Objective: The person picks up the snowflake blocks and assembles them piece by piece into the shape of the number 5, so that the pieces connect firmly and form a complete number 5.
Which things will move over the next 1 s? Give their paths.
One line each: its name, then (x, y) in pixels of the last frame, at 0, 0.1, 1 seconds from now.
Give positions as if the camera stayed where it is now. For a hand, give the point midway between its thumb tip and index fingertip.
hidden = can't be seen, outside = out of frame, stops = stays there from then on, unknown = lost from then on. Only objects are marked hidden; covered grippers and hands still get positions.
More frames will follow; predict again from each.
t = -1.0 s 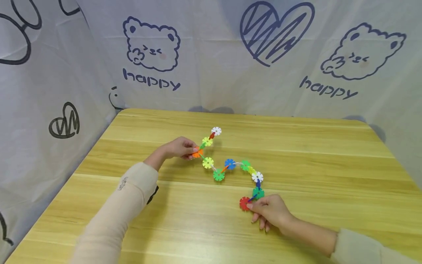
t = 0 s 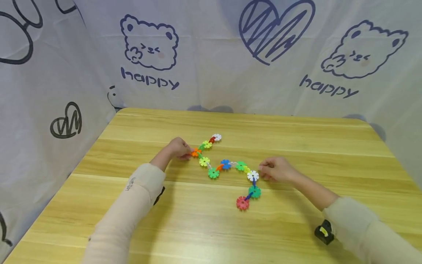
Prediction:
left hand: (194, 151) (193, 153) (211, 142)
right hand: (254, 167) (252, 168) (248, 189)

